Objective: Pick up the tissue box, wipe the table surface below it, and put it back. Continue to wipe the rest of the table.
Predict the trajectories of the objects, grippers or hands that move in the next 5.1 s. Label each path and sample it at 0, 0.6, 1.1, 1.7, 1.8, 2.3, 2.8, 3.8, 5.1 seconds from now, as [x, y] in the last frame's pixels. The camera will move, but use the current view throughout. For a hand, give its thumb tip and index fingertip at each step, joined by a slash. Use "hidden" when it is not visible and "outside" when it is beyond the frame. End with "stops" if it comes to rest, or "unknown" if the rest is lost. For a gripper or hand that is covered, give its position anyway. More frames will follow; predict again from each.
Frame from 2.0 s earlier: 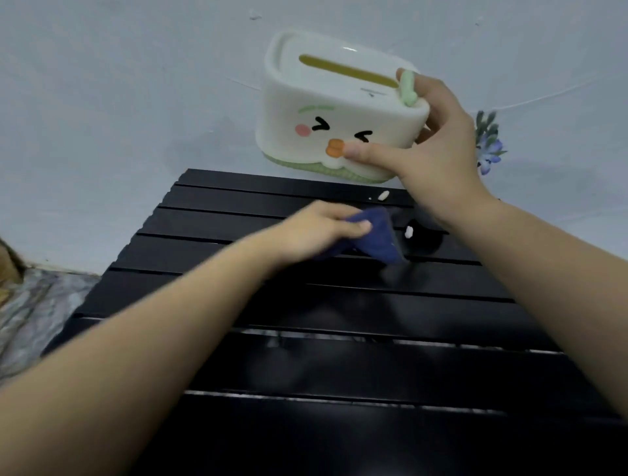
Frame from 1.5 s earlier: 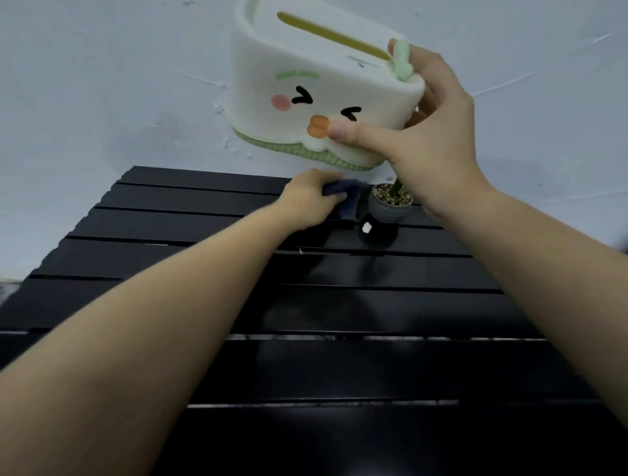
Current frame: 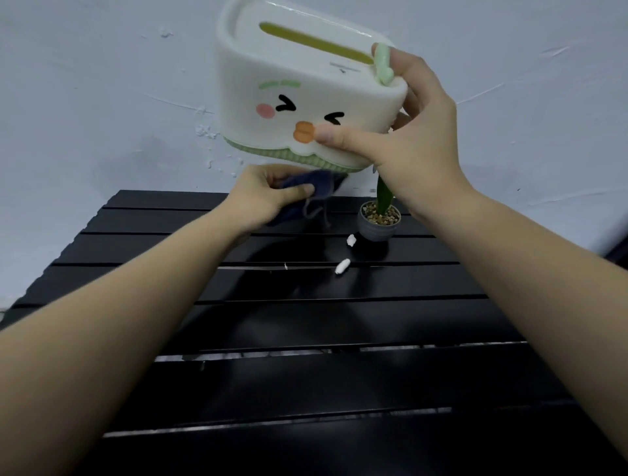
white tissue box with cartoon face: [309, 88] [279, 93] [261, 173] [250, 192] stops
blue cleaning cloth: [309, 193] [276, 228] [229, 288] [151, 209] [137, 211] [115, 341] [260, 308] [524, 330] [594, 463]
short white paper scrap: [351, 240] [351, 240] [351, 240] [351, 240] [351, 240] [351, 240] [351, 240] [476, 306] hidden
long white paper scrap: [342, 266] [342, 266] [342, 266] [342, 266] [342, 266] [342, 266] [342, 266] [458, 364] hidden
left hand: [309, 190]/[312, 176] [278, 217]/[290, 204] [233, 275]/[253, 264] [149, 207]/[169, 196] [133, 213]/[153, 198] [117, 329]/[151, 298] [250, 297]/[245, 271] [477, 309]/[484, 293] [475, 417]/[517, 375]
right hand: [315, 126]/[369, 57] [281, 131]/[337, 67] [256, 196]/[299, 141] [243, 217]/[307, 158] [257, 224]/[325, 180] [235, 388]/[283, 314] outside outside outside

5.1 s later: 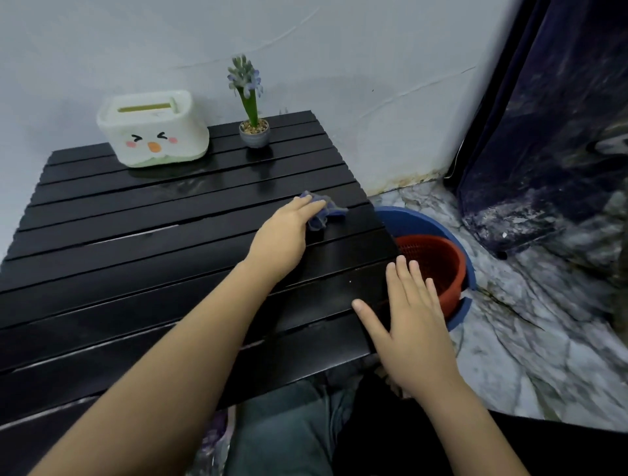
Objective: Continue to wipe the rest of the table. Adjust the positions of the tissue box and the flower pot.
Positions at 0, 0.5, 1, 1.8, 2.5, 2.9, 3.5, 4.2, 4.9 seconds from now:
white tissue box with cartoon face: [154, 129] [154, 129] [154, 129] [154, 129] [154, 129] [154, 129] [151, 130] [117, 188] [115, 188]
blue cleaning cloth: [322, 210] [94, 347] [356, 284] [20, 409] outside stops
left hand: [296, 219]/[319, 196] [89, 355]/[100, 311] [370, 283]/[370, 255] [49, 391]/[47, 356] [101, 321]/[67, 283] [125, 210]/[93, 173] [125, 150]/[95, 108] [83, 220]/[47, 173] [208, 188]/[201, 167]
right hand: [360, 299]/[391, 257] [354, 345]/[398, 270] [355, 347]/[398, 272] [201, 362]/[236, 293] [136, 331]/[171, 280] [130, 210]/[149, 168] [163, 145]/[171, 105] [135, 202]/[145, 159] [244, 163]/[247, 145]

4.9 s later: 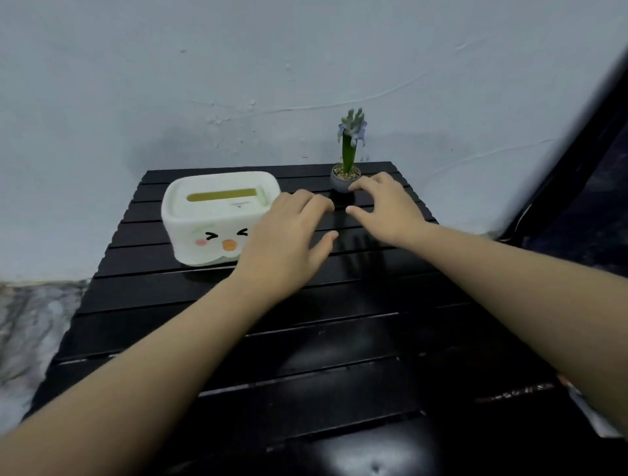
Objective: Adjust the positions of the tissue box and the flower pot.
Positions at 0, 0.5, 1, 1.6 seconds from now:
small gray pot with purple flower: [347, 164] [347, 159] [324, 189] [310, 216]
left hand: [332, 233]/[325, 211] [350, 252]/[344, 237] [334, 277]/[329, 262] [322, 299]/[319, 281]
right hand: [347, 208]/[350, 190] [333, 185]/[333, 166] [310, 222]/[305, 192] [297, 250]/[292, 218]

